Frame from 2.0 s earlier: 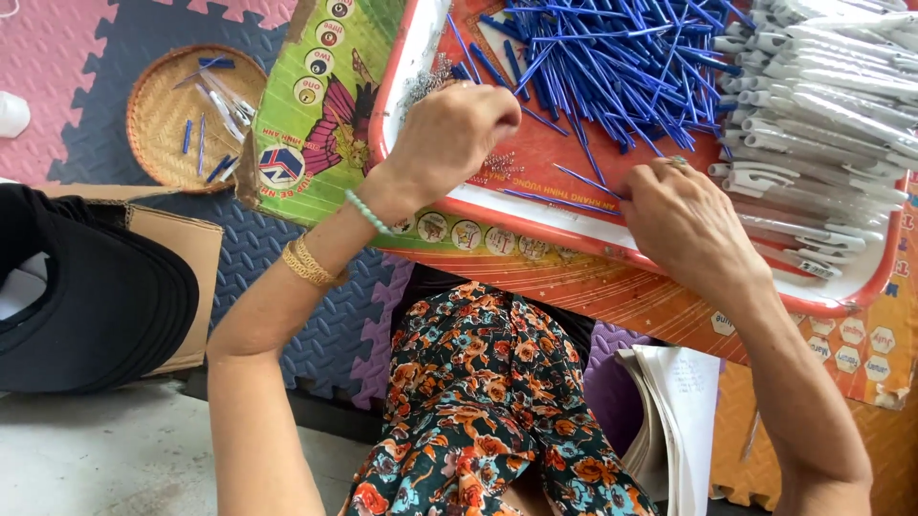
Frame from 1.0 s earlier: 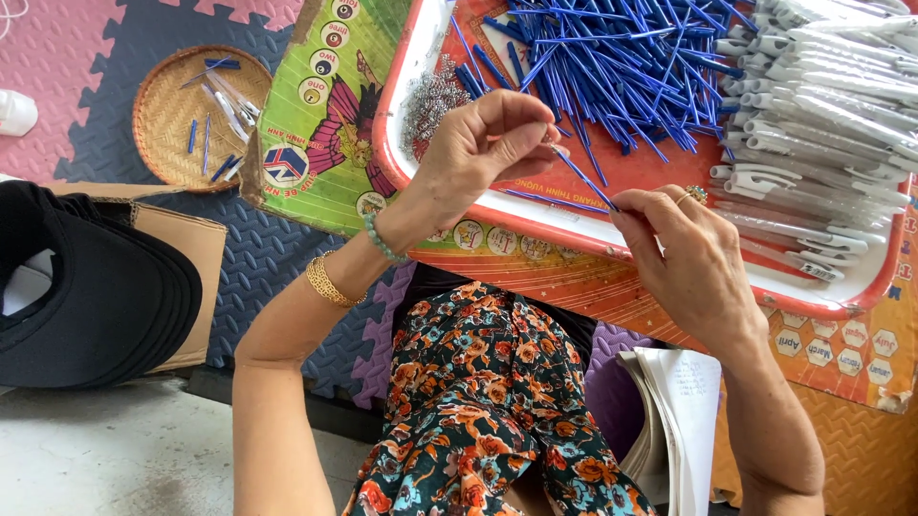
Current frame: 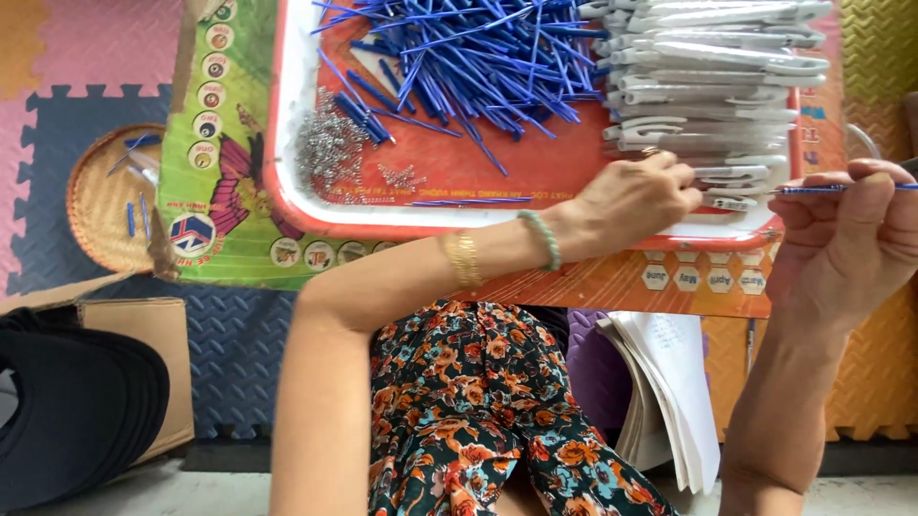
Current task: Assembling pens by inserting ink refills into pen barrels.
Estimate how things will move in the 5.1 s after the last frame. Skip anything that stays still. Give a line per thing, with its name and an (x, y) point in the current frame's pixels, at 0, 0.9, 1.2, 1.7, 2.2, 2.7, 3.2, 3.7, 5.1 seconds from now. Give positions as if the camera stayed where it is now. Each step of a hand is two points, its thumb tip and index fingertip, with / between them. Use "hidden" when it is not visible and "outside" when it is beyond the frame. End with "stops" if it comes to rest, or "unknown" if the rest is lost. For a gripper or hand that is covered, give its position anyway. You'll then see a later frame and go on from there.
thin blue ink refill: (849, 188) (825, 261) (687, 354) hidden hidden hidden hidden hidden hidden
white and clear pen barrel: (714, 202) (640, 251) (526, 343) (463, 342) (400, 310) (401, 282) (427, 279) (430, 279) (453, 287)
dark blue pen plunger: hidden hidden hidden hidden hidden (460, 128) (491, 233) (512, 225) (517, 238)
left hand: (666, 194)/(672, 205) (595, 255)/(620, 239) (530, 345)/(546, 317) (465, 352)/(477, 320) (409, 322)/(425, 287) (408, 292)/(414, 236) (442, 295)/(454, 229) (433, 295)/(465, 240) (446, 294)/(488, 264)
right hand: (878, 177)/(851, 173) (793, 239)/(772, 240) (576, 365)/(565, 319) (533, 378)/(484, 282) (422, 81)/(425, 92) (459, 134)/(445, 132) (502, 231)/(486, 224) (496, 241)/(493, 240) (510, 225)/(519, 226)

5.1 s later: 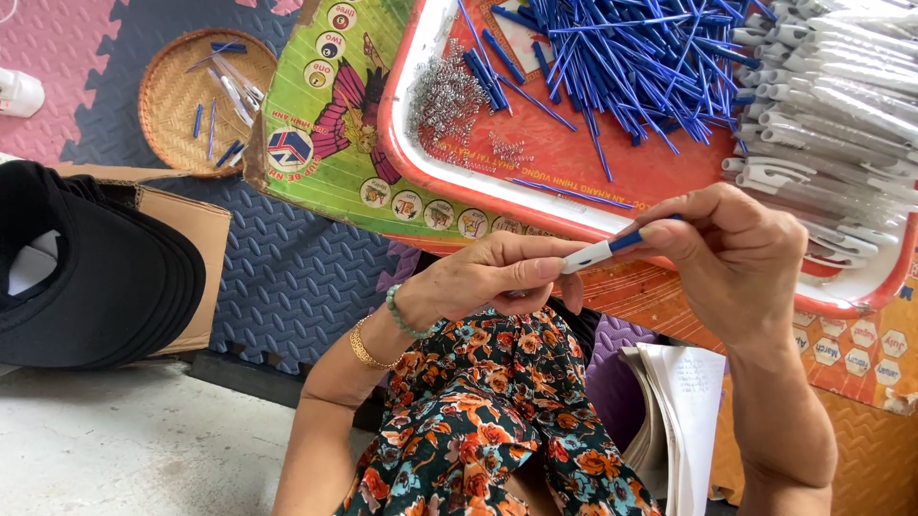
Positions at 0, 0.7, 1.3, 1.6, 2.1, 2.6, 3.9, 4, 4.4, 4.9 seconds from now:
white and clear pen barrel: (571, 264) (584, 255) (589, 255) (581, 268) (586, 292) (574, 261) (577, 270) (577, 270) (583, 270) (612, 267)
dark blue pen plunger: (643, 234) (631, 229) (630, 231) (682, 225) (664, 222) (673, 218) (644, 241) (644, 243) (650, 241) (677, 234)
left hand: (556, 270)/(603, 252) (564, 259)/(608, 256) (569, 261)/(603, 265) (563, 278)/(609, 239) (579, 293)/(631, 262) (567, 267)/(616, 231) (564, 274)/(611, 240) (565, 276)/(612, 241) (571, 278)/(613, 245) (598, 270)/(645, 246)
right hand: (641, 218)/(648, 223) (634, 232)/(624, 218) (644, 215)/(634, 224) (776, 193)/(753, 202) (737, 196)/(724, 192) (734, 193)/(716, 185) (646, 230)/(656, 217) (645, 234)/(655, 220) (650, 226)/(662, 213) (671, 231)/(722, 215)

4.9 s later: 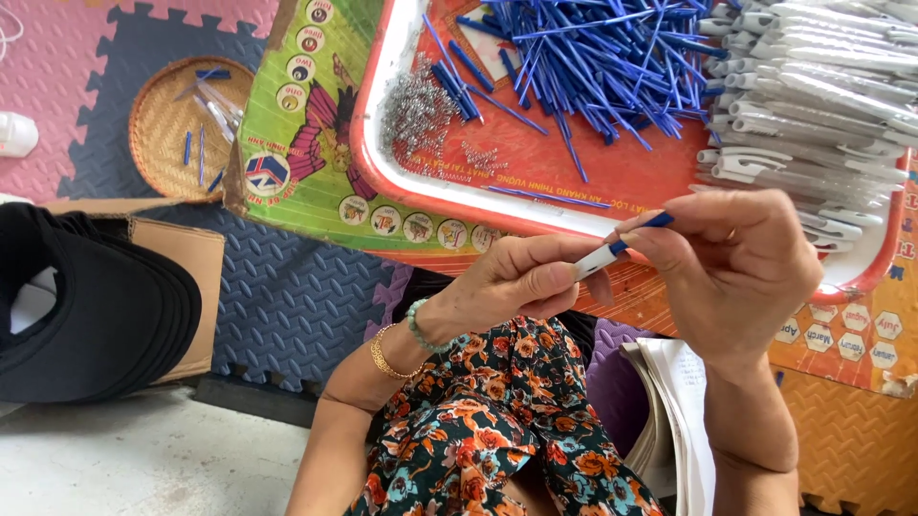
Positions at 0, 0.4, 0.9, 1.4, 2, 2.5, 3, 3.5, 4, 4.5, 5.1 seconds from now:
white and clear pen barrel: (582, 268) (598, 246) (606, 257) (617, 239) (808, 344) outside hidden hidden hidden hidden hidden
dark blue pen plunger: (641, 232) (636, 220) (661, 223) (780, 283) (894, 339) hidden hidden hidden hidden hidden hidden
thin blue ink refill: (549, 196) (549, 196) (549, 196) (549, 196) (549, 196) (549, 196) (545, 197) (438, 103) (454, 141) (458, 143) (469, 142)
left hand: (568, 272)/(614, 245) (591, 251)/(640, 228) (604, 260)/(655, 244) (616, 229)/(663, 222) (842, 383)/(910, 312) (544, 151)/(550, 133) (519, 189)/(523, 187) (460, 136)/(470, 110) (477, 159)/(492, 136) (481, 174)/(497, 144) (511, 200)/(526, 178)
right hand: (636, 230)/(683, 210) (685, 238)/(648, 213) (725, 233)/(692, 195) (679, 256)/(679, 215) (726, 353)/(739, 381) outside/(917, 300) (913, 184)/(896, 159) (548, 193)/(521, 179) (548, 232)/(552, 220) (554, 240)/(554, 229) (548, 240)/(564, 225)

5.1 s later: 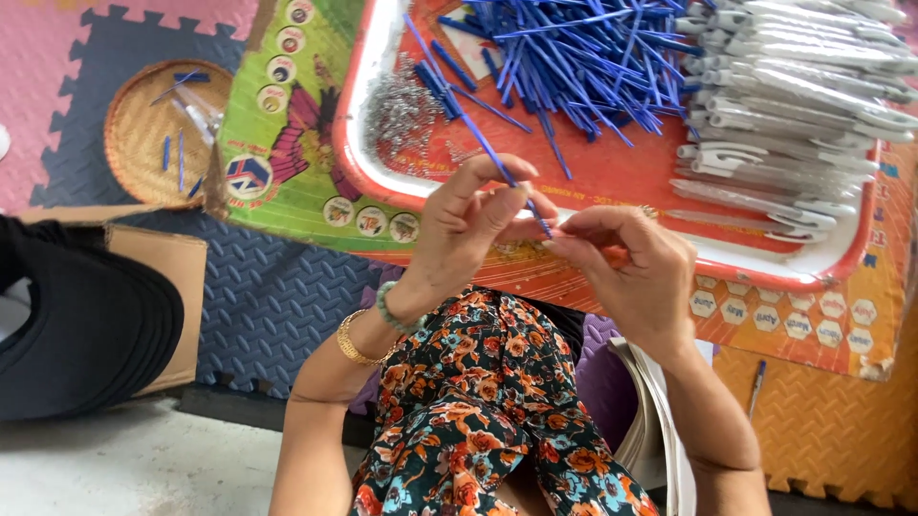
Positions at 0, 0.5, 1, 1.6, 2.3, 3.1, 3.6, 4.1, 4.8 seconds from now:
thin blue ink refill: (480, 138) (483, 147) (483, 159) (429, 149) hidden hidden hidden hidden hidden
white and clear pen barrel: (753, 205) (750, 209) (677, 232) (525, 215) (475, 221) (525, 234) (519, 230) (514, 191) (552, 220)
dark blue pen plunger: hidden hidden hidden hidden hidden (619, 97) (607, 94) (569, 143) (622, 165)
small metal spring: (548, 231) (547, 219) (550, 201) hidden hidden hidden hidden hidden hidden
left hand: (522, 196)/(536, 173) (508, 182)/(517, 164) (496, 170)/(498, 163) (520, 211)/(460, 113) (486, 216)/(495, 157) (529, 227)/(555, 182) (527, 226)/(548, 180) (519, 197)/(530, 141) (542, 227)/(567, 184)
right hand: (556, 236)/(572, 221) (732, 214)/(718, 211) (726, 246)/(742, 249) (566, 264)/(587, 260) (567, 107)/(581, 95) (616, 104)/(612, 77) (630, 78)/(639, 73) (580, 152)/(583, 143) (619, 159)/(621, 152)

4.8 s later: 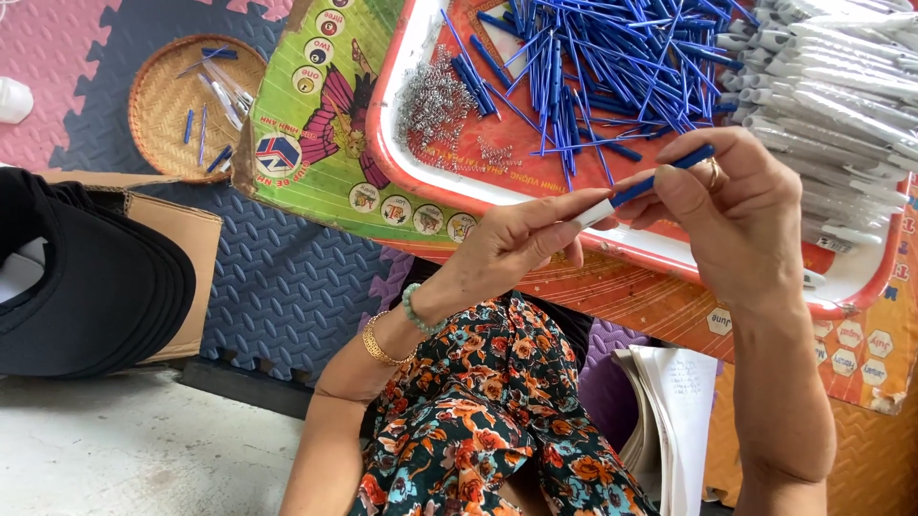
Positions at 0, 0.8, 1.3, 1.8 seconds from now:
white and clear pen barrel: (577, 225) (553, 229) (560, 242) (570, 247)
dark blue pen plunger: (661, 175) (674, 189) (649, 213) (659, 222)
left hand: (572, 231)/(601, 190) (564, 247)/(582, 202) (569, 260)/(589, 217) (581, 270)/(593, 229)
right hand: (659, 169)/(661, 162) (687, 178)/(689, 160) (648, 211)/(641, 192) (648, 218)/(651, 199)

